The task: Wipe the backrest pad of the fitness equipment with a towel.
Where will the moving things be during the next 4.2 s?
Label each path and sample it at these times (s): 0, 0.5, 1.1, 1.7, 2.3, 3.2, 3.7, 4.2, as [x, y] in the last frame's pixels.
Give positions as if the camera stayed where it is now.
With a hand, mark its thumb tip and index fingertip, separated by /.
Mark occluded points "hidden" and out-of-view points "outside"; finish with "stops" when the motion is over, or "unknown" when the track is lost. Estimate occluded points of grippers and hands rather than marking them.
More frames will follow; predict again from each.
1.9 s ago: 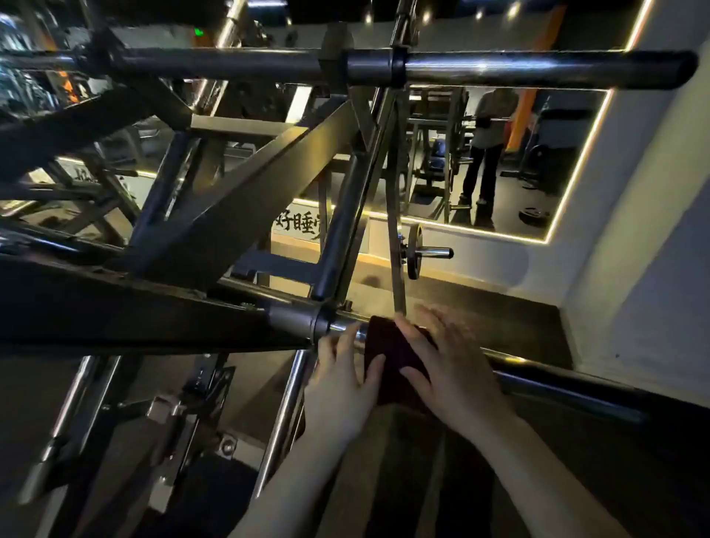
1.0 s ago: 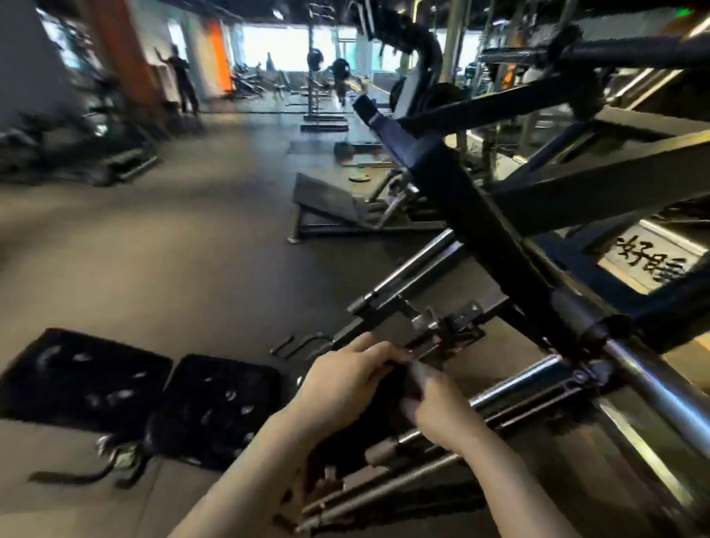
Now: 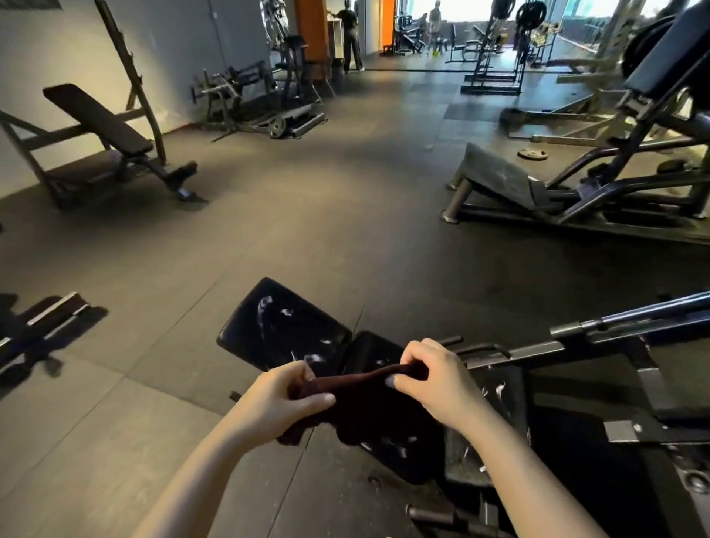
reddish-brown towel: [361, 405] [400, 374] [447, 423] [513, 477] [523, 486] [531, 459] [529, 451] [530, 442]
left hand: [334, 394]/[312, 394] [384, 388]/[380, 385] [432, 430]/[424, 420] [489, 494]/[493, 483] [462, 444]/[462, 444] [458, 437]/[447, 434] [453, 438]/[450, 447] [457, 443]/[446, 443]
right hand: [390, 377]/[406, 375] [428, 370]/[426, 364] [481, 447]/[489, 443] [552, 483]/[554, 475] [535, 458]/[543, 463] [535, 423]/[535, 421] [530, 432]/[540, 436] [524, 430]/[542, 425]

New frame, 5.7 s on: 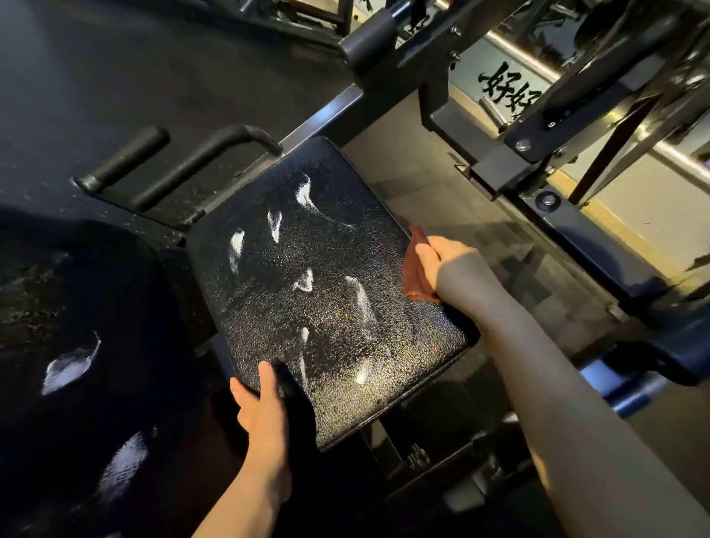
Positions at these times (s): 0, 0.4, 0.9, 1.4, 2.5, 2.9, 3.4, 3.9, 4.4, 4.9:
reddish-brown towel: [417, 268] [422, 268] [433, 283] [416, 251] [438, 289] [387, 222] [466, 361] [372, 237] [428, 288] [369, 237]
right hand: [421, 240]/[419, 251] [421, 232]/[421, 256] [432, 257]/[431, 277] [408, 220]/[409, 236] [445, 268]/[444, 276] [395, 196]/[392, 199] [473, 321]/[470, 309] [366, 208]/[368, 176] [432, 277]/[447, 276] [360, 211]/[380, 175]

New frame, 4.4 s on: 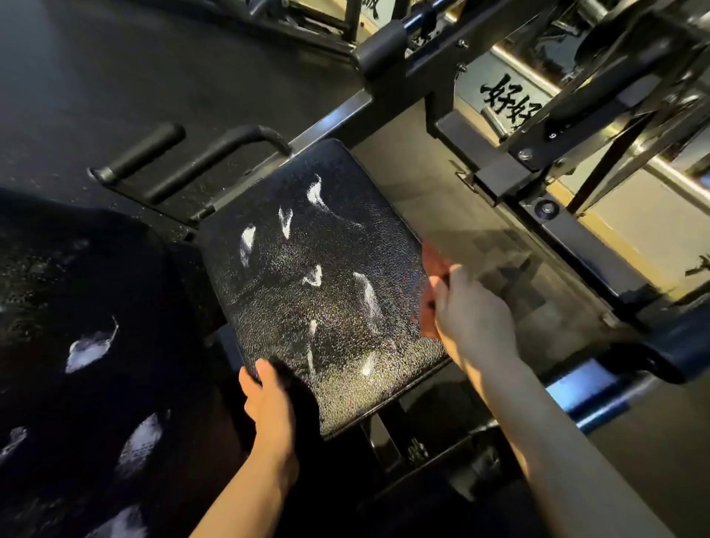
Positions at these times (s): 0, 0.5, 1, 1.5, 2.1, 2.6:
reddish-brown towel: [433, 286] [376, 236] [410, 271] [434, 311] [456, 360] [437, 355]
left hand: [259, 359]/[244, 362] [265, 363]/[242, 370] [258, 363]/[243, 365] [267, 376]/[254, 379] [277, 385]/[255, 386] [281, 390]/[256, 388]
right hand: [437, 275]/[451, 276] [369, 210]/[389, 177] [410, 260]/[427, 226] [431, 265]/[451, 249] [455, 356]/[466, 327] [458, 346]/[478, 333]

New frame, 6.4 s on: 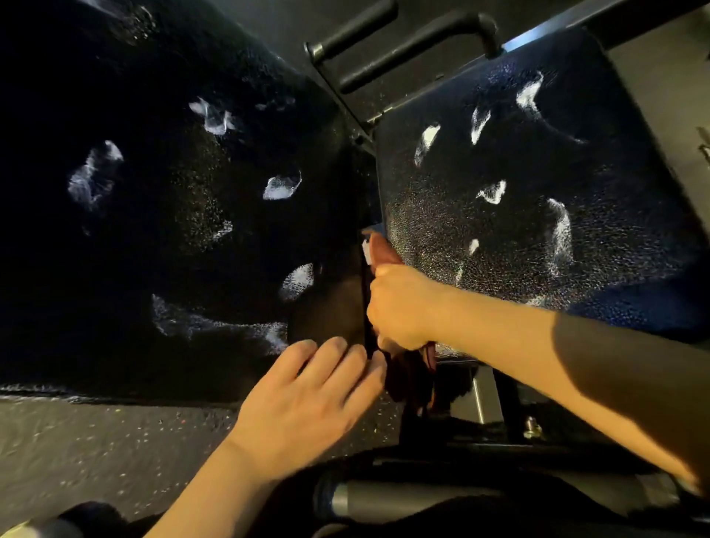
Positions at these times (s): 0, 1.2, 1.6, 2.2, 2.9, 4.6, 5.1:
reddish-brown towel: [397, 311] [401, 276] [468, 287] [624, 313] [487, 270] [518, 292] [536, 224]
left hand: [348, 371]/[365, 348] [368, 363]/[374, 352] unknown
right hand: [386, 324]/[398, 311] [368, 267]/[382, 267] unknown

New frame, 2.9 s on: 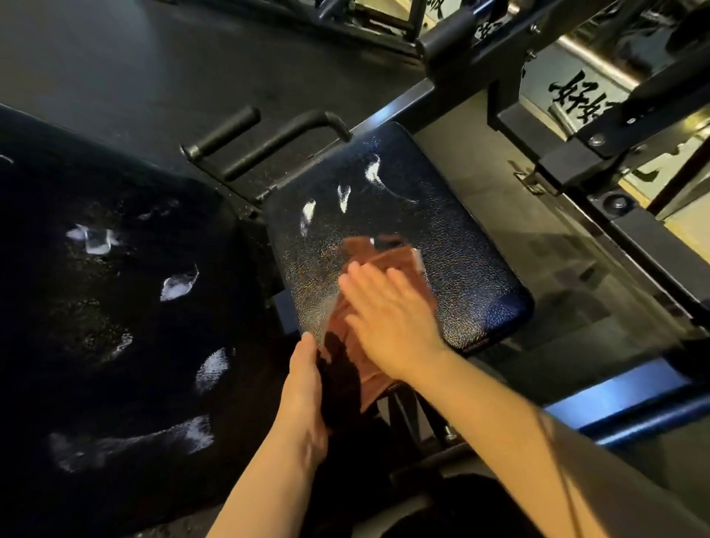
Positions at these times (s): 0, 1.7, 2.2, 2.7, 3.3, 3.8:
reddish-brown towel: [377, 311] [402, 324] [404, 266] [360, 312] [397, 275] [348, 299]
left hand: [316, 334]/[350, 341] [317, 329]/[328, 331] [307, 335]/[334, 339] [295, 345]/[330, 339] [302, 340]/[330, 342] [295, 339]/[338, 344]
right hand: [348, 314]/[349, 279] [362, 373]/[371, 322] [397, 216]/[442, 175] [316, 350]/[329, 299] [365, 254]/[401, 208] [342, 318]/[337, 281]

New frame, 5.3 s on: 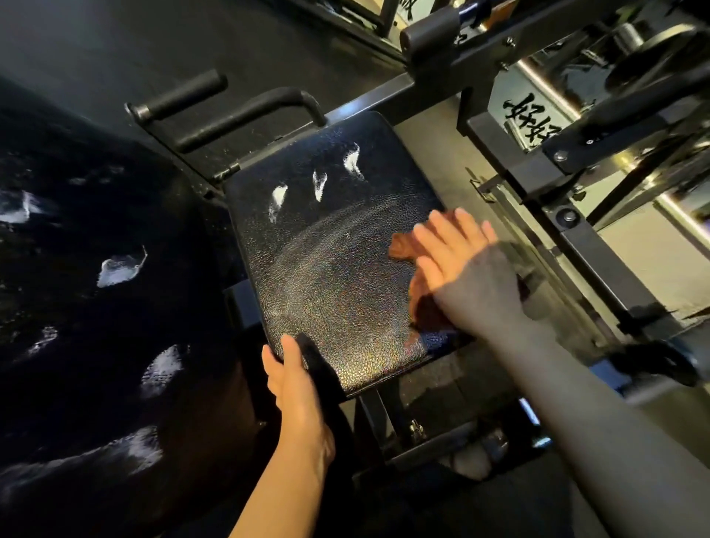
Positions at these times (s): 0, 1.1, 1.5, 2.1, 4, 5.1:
reddish-brown towel: [435, 272] [312, 326] [288, 286] [332, 275] [320, 333] [437, 280]
left hand: [286, 327]/[263, 337] [249, 347]/[286, 323] unknown
right hand: [420, 263]/[420, 237] [273, 352]/[256, 336] [263, 283]/[255, 257] [296, 280]/[297, 255] [301, 349]/[293, 325] [427, 290]/[425, 265]

